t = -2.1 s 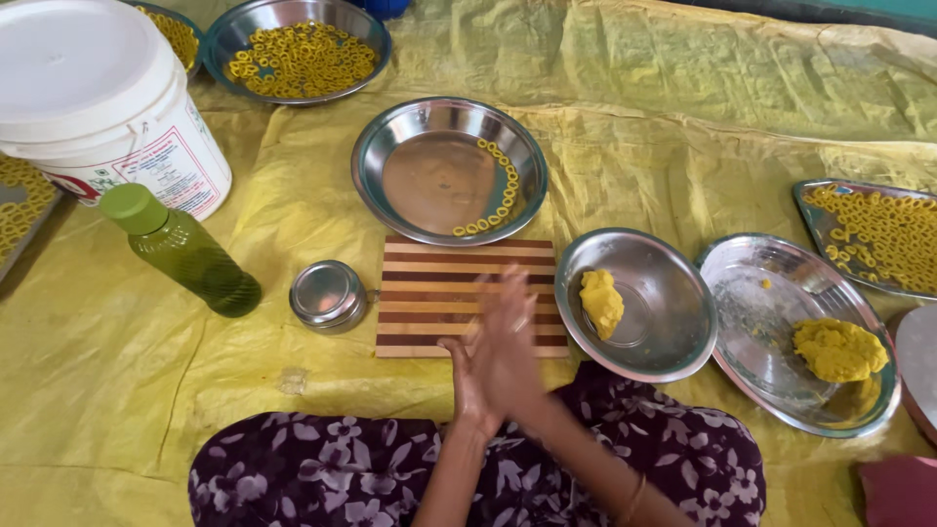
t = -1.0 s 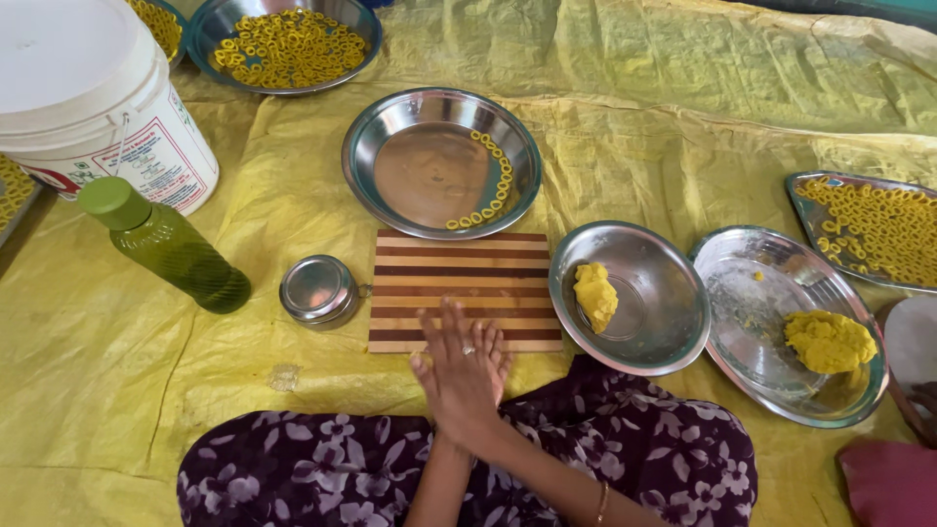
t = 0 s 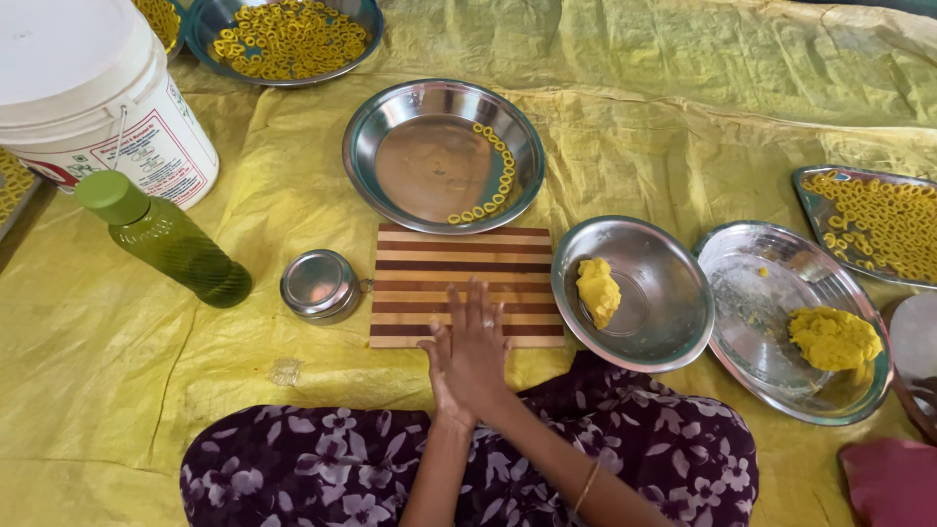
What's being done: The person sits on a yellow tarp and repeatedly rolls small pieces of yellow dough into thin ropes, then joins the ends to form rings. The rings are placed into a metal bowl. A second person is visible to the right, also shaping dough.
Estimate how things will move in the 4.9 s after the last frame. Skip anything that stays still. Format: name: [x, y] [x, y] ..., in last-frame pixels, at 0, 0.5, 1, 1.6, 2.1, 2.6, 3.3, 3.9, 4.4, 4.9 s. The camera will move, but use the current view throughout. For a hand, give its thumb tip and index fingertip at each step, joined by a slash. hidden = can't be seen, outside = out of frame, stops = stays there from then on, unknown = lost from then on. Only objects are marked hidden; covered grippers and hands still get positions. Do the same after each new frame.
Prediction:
small yellow dough piece: hidden hidden hidden hidden hidden [470, 357] [473, 372] [476, 388] [486, 371] [486, 380]
left hand: [418, 342]/[464, 314] [416, 339]/[462, 300] [416, 337]/[461, 300] [420, 338]/[460, 302] [417, 336]/[464, 312] [419, 337]/[474, 310] [417, 335]/[464, 308] [424, 326]/[487, 291] [429, 334]/[492, 302] [429, 338]/[483, 310]
right hand: [436, 319]/[458, 281] [423, 334]/[450, 296] [419, 332]/[439, 292] [423, 324]/[458, 285] [442, 296]/[467, 262] [456, 278]/[482, 248] [439, 301]/[464, 266] [468, 317]/[492, 272] [483, 290]/[495, 249] [471, 292]/[496, 253]

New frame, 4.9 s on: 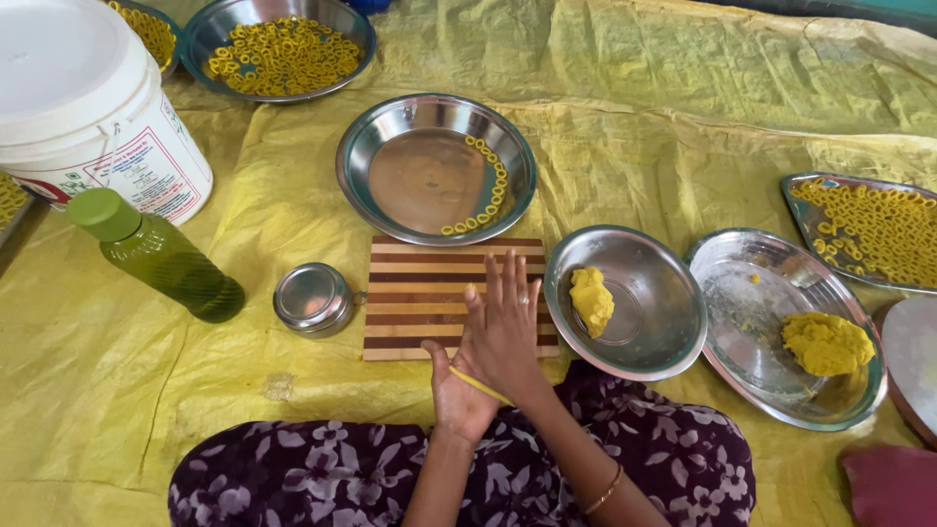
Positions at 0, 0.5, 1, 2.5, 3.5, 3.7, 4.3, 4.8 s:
small yellow dough piece: [480, 386] [454, 376] hidden [423, 370] [438, 338] [434, 334] [441, 372] [462, 367]
left hand: [422, 346]/[476, 316] [418, 344]/[464, 311] [419, 337]/[466, 304] [373, 347]/[423, 291] [387, 339]/[447, 287] [388, 338]/[451, 286] [374, 334]/[428, 280] [408, 343]/[452, 295]
right hand: [463, 298]/[487, 258] [453, 300]/[480, 260] [430, 315]/[457, 275] [429, 436]/[449, 366] [475, 344]/[469, 320] [467, 347]/[462, 332] [481, 376]/[467, 357] [419, 316]/[465, 275]

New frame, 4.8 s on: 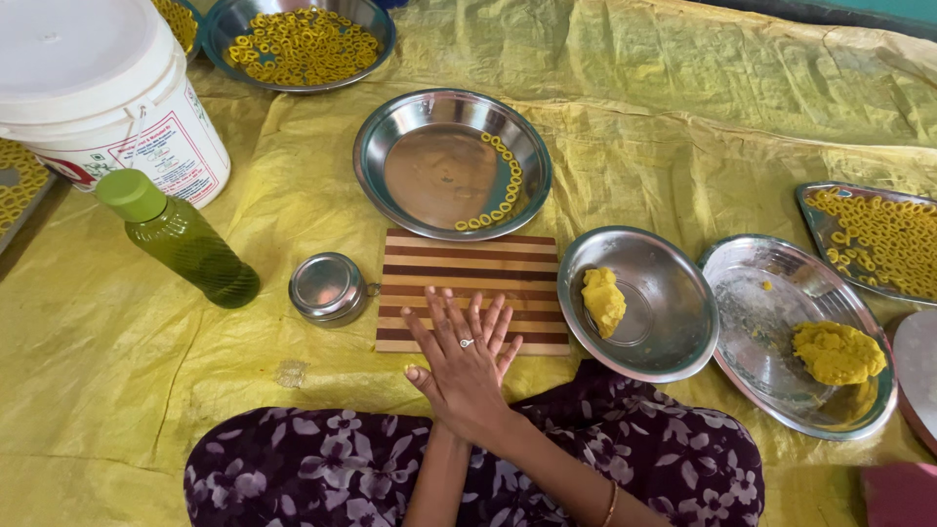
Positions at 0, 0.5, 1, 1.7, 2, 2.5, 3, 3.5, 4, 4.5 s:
small yellow dough piece: [481, 365] [500, 361] [518, 357] [567, 349] [562, 350] [556, 343] [558, 352] [558, 352] [561, 355] [559, 360]
left hand: [427, 339]/[470, 293] [424, 334]/[474, 300] [489, 317]/[518, 274] [547, 350]/[557, 355] [547, 363]/[550, 364] [541, 350]/[543, 347] [557, 361]/[556, 356] [553, 359]/[555, 352] [558, 363]/[557, 354] [553, 366]/[550, 363]
right hand: [440, 312]/[487, 273] [432, 336]/[446, 283] [535, 356]/[518, 349] [594, 340]/[585, 335] [590, 344]/[580, 335] [578, 355]/[575, 345] [568, 359]/[567, 353] [572, 357]/[570, 352] stops

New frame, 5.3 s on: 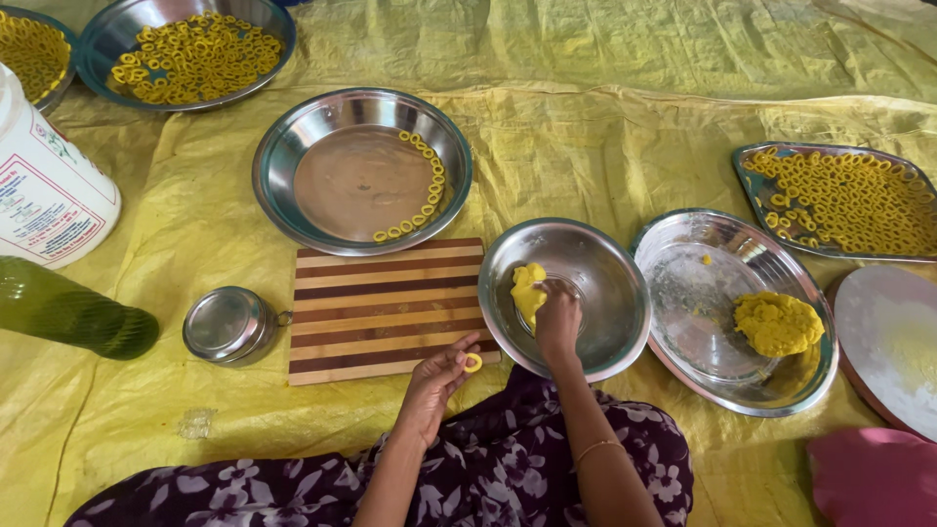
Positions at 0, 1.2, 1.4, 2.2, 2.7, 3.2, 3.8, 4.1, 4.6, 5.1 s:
left hand: [465, 355]/[472, 357] [450, 346]/[456, 356] [445, 345]/[454, 355] [453, 344]/[456, 340] [460, 350]/[460, 343] stops
right hand: [555, 300]/[536, 284] [531, 313]/[534, 303] [524, 312]/[526, 312] [470, 349]/[470, 339] [470, 348]/[472, 340] [471, 347]/[473, 340] [473, 346]/[475, 337] [469, 353]/[470, 340] [470, 350]/[472, 339] [474, 344]/[472, 333]

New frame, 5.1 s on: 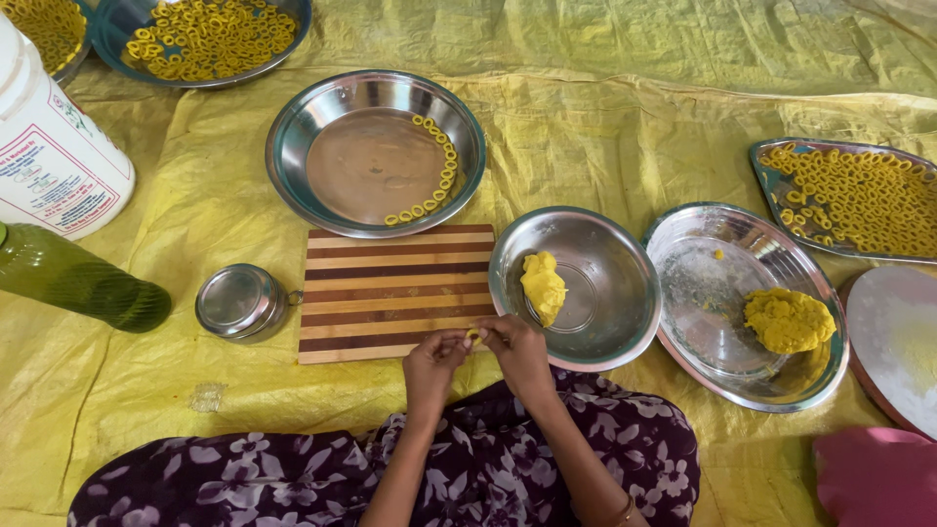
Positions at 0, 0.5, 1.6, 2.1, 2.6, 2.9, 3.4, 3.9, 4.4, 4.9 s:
small yellow dough piece: [473, 337] [470, 336] [470, 342] [470, 341] [468, 340] [463, 336] [456, 335] [436, 280] [379, 217] [379, 217]
left hand: [467, 341]/[467, 334] [457, 342]/[463, 334] [463, 336]/[467, 344] [455, 335]/[468, 338] [457, 336]/[467, 339] [458, 338]/[464, 338] [459, 340]/[459, 341] [430, 284]/[433, 282] [375, 217]/[376, 214] [377, 213]/[373, 207]
right hand: [482, 333]/[480, 322] [482, 339]/[479, 311] [480, 336]/[474, 311] [485, 338]/[478, 308] [489, 336]/[480, 305] [491, 331]/[493, 300] [490, 334]/[494, 303] [497, 327]/[499, 300] [503, 315]/[506, 285] [502, 304]/[503, 277]

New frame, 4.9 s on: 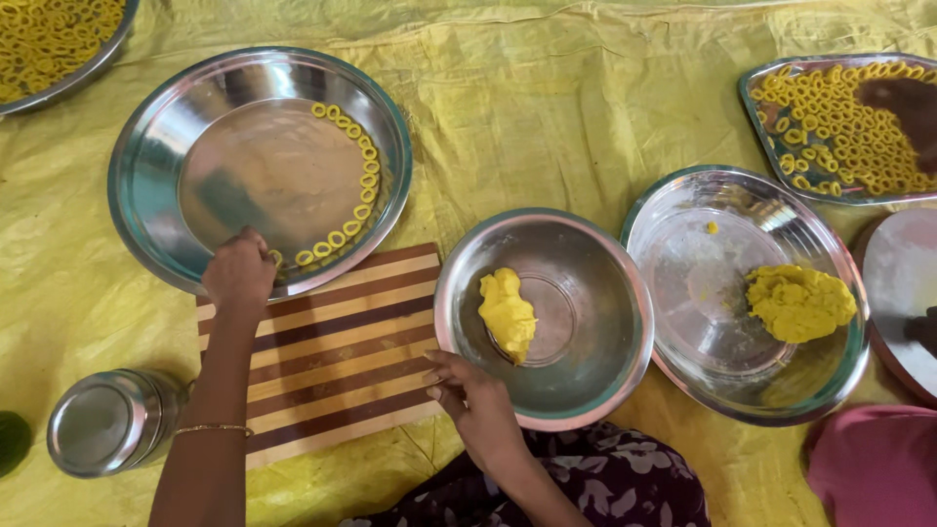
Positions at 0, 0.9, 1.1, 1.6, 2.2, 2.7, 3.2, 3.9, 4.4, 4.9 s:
small yellow dough piece: [274, 259] [255, 277] stops
round steel tin lid: [101, 425] [101, 425] [101, 425] [101, 425] [101, 425] [101, 425] [101, 425] [98, 416] outside [44, 428]
left hand: [269, 256]/[262, 250] [301, 402]/[313, 395] [309, 456]/[320, 444] [299, 448]/[309, 440] [294, 448]/[307, 441] [294, 449]/[307, 442] [287, 449]/[300, 442] [151, 427]/[22, 404] outside [44, 454]/outside
right hand: [432, 392]/[429, 352] [539, 338]/[545, 317] [538, 341]/[536, 329] [521, 339]/[537, 319] [519, 349]/[540, 330] [520, 355]/[535, 339] [545, 352]/[537, 342] [552, 360]/[575, 344] outside/[79, 461] [92, 423]/[106, 414]

